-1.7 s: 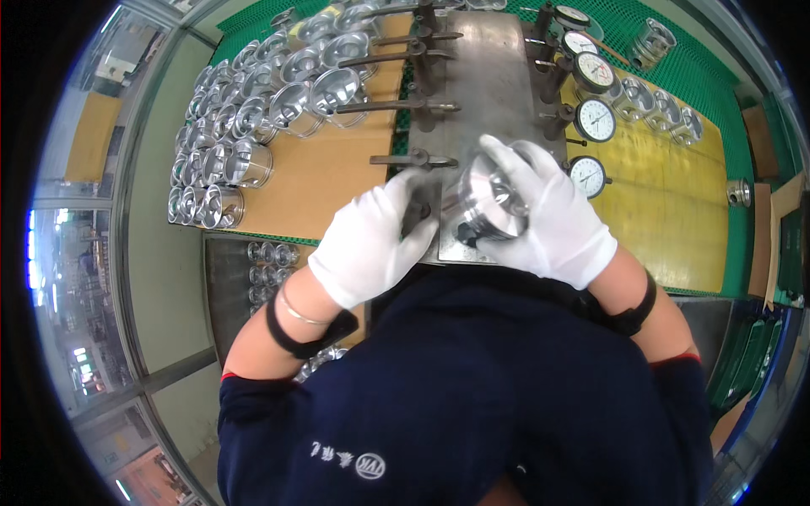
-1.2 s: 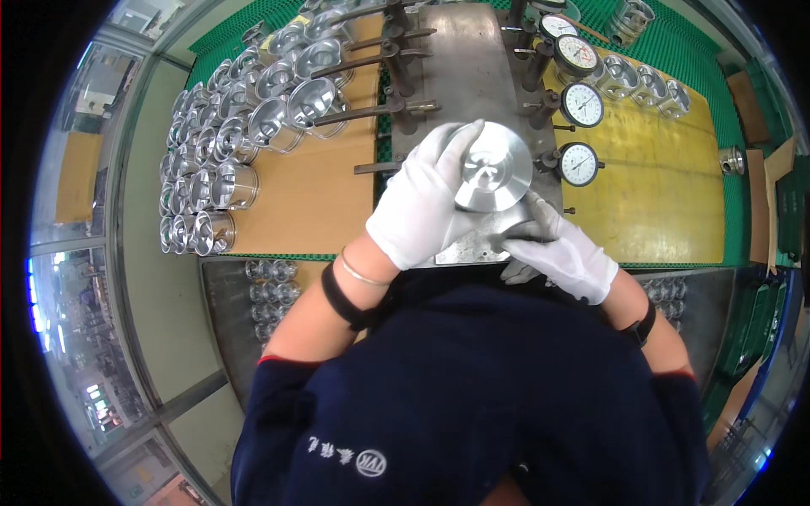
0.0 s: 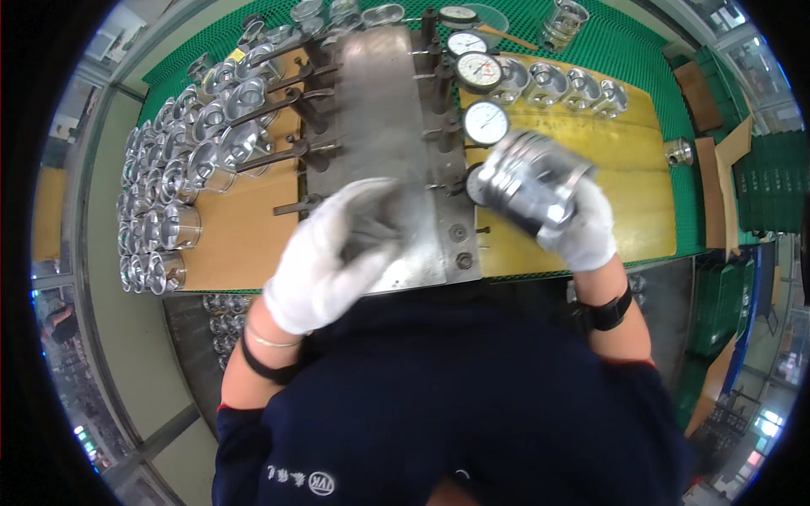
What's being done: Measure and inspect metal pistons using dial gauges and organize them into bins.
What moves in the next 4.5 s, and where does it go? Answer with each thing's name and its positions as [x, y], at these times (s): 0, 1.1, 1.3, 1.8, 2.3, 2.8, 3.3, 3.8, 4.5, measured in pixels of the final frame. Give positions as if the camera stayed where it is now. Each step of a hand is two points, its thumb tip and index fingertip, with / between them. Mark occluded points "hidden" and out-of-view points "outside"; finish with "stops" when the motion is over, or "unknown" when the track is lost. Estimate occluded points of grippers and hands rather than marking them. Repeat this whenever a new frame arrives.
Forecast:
shiny aluminium piston: [532, 185] [621, 132] stops
shiny aluminium piston: [166, 272] hidden hidden [165, 270] [232, 275] [236, 288] [359, 235] [380, 205] [384, 183]
shiny aluminium piston: [180, 226] [180, 226] [180, 226] [196, 230] [227, 212] stops
shiny aluminium piston: [154, 230] [154, 230] [158, 228] [165, 223] [198, 254] [203, 247] stops
left hand: [384, 253]/[387, 188] [187, 249]/[165, 242] [185, 220]/[162, 223] [189, 229]/[176, 224] [233, 243]/[229, 226] [270, 253]/[246, 203] [347, 268]/[358, 192] [399, 238]/[383, 159] [397, 218]/[379, 140]
right hand: [555, 180]/[529, 150] [568, 206]/[578, 189] [548, 228]/[560, 201] [541, 223]/[562, 203] [585, 153]/[604, 132] [452, 233]/[422, 175] [398, 256]/[383, 171] [422, 263]/[433, 203] [416, 256]/[440, 201]

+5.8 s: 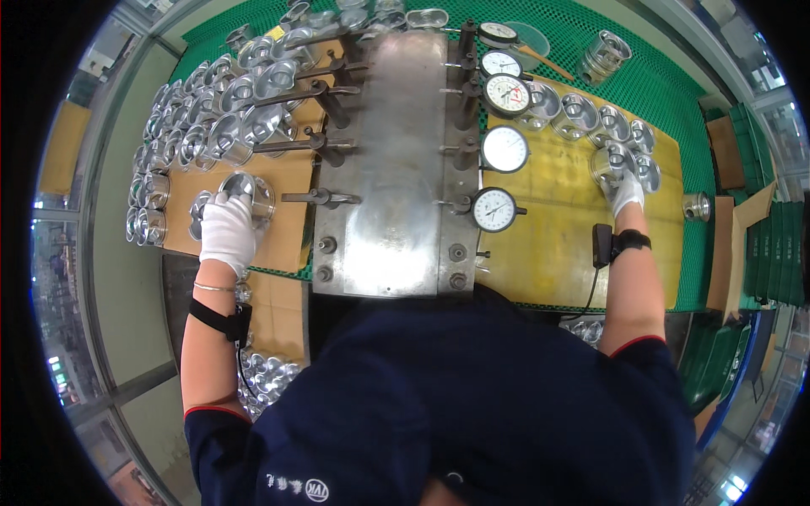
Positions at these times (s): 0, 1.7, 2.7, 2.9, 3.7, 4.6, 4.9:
shiny aluminium piston: [247, 200] [413, 192] [439, 242] [574, 259] [577, 146] [577, 154] [577, 154]
shiny aluminium piston: [206, 216] [206, 216] [206, 216] [206, 216] [218, 237] [381, 226] [404, 204]
left hand: [258, 226]/[240, 195] [404, 229]/[406, 153] [361, 242]/[398, 222] [280, 208]/[289, 166] [218, 220]/[210, 216] [382, 258]/[381, 183] [400, 239]/[397, 162]
right hand: [623, 166]/[617, 166] [418, 266]/[450, 214] [460, 250]/[463, 209] [552, 249]/[548, 214] [593, 160]/[593, 149] [394, 252]/[398, 173] [415, 271]/[443, 221]

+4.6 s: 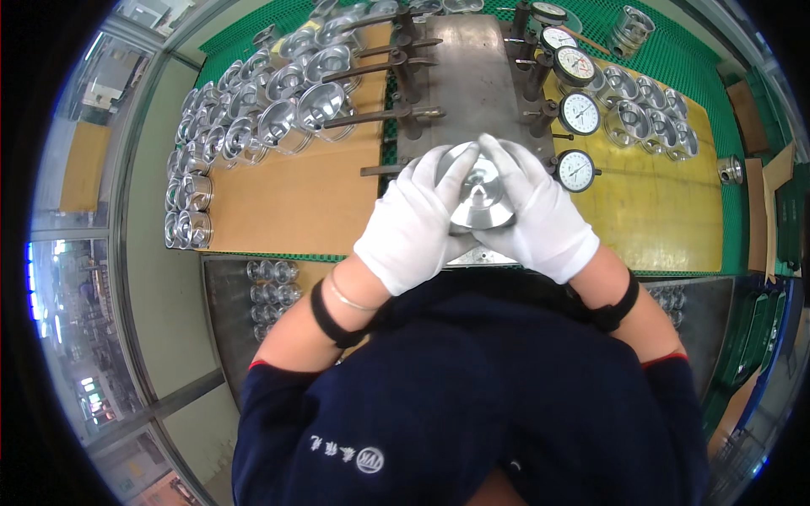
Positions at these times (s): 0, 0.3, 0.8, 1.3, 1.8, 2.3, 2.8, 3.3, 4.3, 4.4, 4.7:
shiny aluminium piston: [480, 190] [490, 172] [489, 158] [488, 158] [684, 179] [614, 146] [622, 146] hidden [598, 114] stops
shiny aluminium piston: [244, 142] [244, 142] [244, 142] [244, 142] [244, 142] [253, 145] [254, 151] [299, 236] [477, 198] [478, 197] [487, 180]
shiny aluminium piston: [215, 144] [215, 144] [215, 144] [215, 144] [215, 144] [213, 150] [215, 157] [247, 231] [277, 224] stops
shiny aluminium piston: [247, 102] [247, 102] [247, 102] [247, 102] [247, 102] [247, 102] [245, 107] [289, 179] [319, 168] stops
shiny aluminium piston: [219, 111] [219, 111] [219, 111] [219, 111] [219, 111] [219, 111] [216, 121] [248, 182] [273, 173] stops
left hand: [471, 228]/[470, 150] [484, 208]/[482, 130] [490, 197]/[483, 114] [494, 196]/[483, 113] [367, 126]/[360, 91] [250, 140]/[237, 115] [244, 136]/[242, 125] [287, 217]/[287, 196] [460, 237]/[464, 149] [468, 234]/[471, 145] [482, 218]/[477, 140]
right hand: [484, 220]/[489, 138] [504, 238]/[517, 191] [501, 231]/[522, 178] [500, 231]/[515, 193] [681, 206]/[679, 186] [614, 149]/[603, 148] [628, 138]/[620, 134] [683, 172]/[677, 164] [485, 232]/[483, 140] [484, 229]/[483, 139] [508, 245]/[519, 196]

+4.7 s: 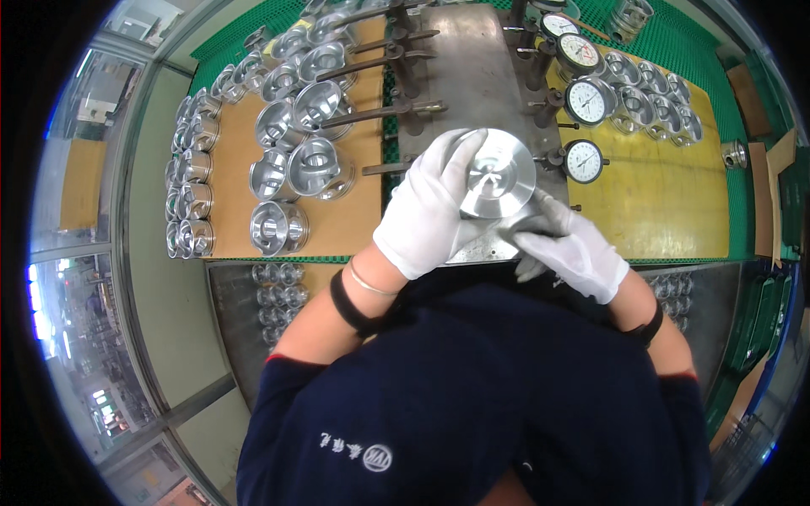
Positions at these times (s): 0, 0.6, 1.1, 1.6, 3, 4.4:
shiny aluminium piston: [494, 176] [498, 151] [501, 150] [696, 168] stops
shiny aluminium piston: [278, 228] [278, 228] [278, 228] [290, 190] [478, 199] [512, 184]
left hand: [490, 214]/[482, 134] [499, 194]/[488, 108] [501, 191]/[488, 108] [317, 179]/[290, 145] [455, 226]/[445, 150] [507, 184]/[489, 126]
right hand: [518, 241]/[526, 189] [513, 223]/[525, 177] [513, 222]/[528, 176] [691, 181]/[691, 164] [485, 225]/[466, 143] [521, 228]/[528, 166]

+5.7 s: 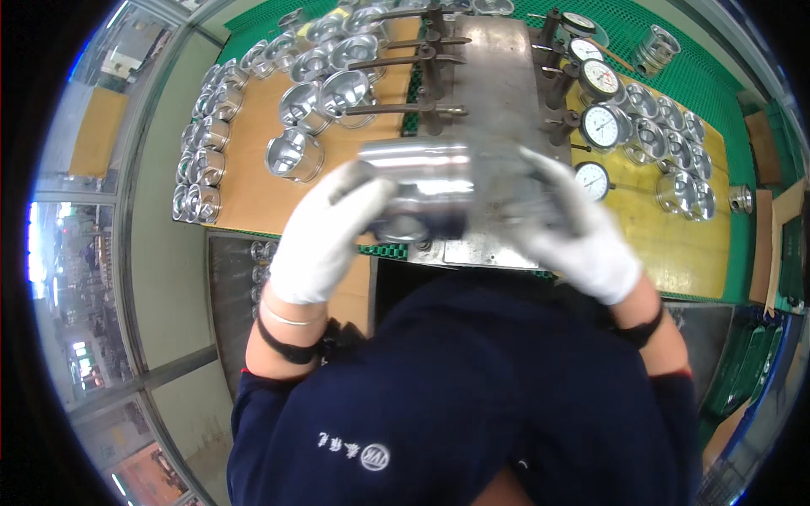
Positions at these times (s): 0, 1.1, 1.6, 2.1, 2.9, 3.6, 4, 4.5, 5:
shiny aluminium piston: [415, 190] [508, 162] [506, 159] [551, 217] [500, 181] [505, 162] stops
left hand: [386, 183]/[401, 187] [500, 199]/[508, 117] [503, 196]/[506, 118] [522, 268]/[534, 151] [497, 220]/[516, 135] [493, 197]/[505, 117] [493, 196]/[505, 116] [491, 196]/[502, 115] [476, 198]/[491, 111]
right hand: [520, 246]/[518, 161] [511, 239]/[534, 190] [509, 237]/[533, 190] [558, 214]/[518, 212] [539, 233]/[534, 207] [508, 239]/[530, 192] [507, 239]/[536, 181] [505, 238]/[537, 187] [508, 235]/[534, 179]

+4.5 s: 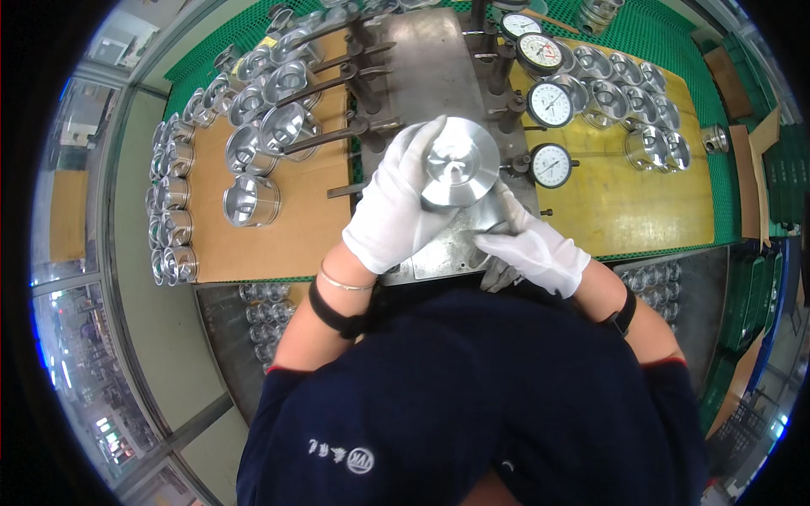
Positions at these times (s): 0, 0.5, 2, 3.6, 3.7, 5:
left hand: [451, 202]/[443, 118] [434, 209]/[430, 117] [466, 203]/[443, 121] [451, 202]/[446, 126] [449, 203]/[448, 127] [444, 197]/[444, 122]

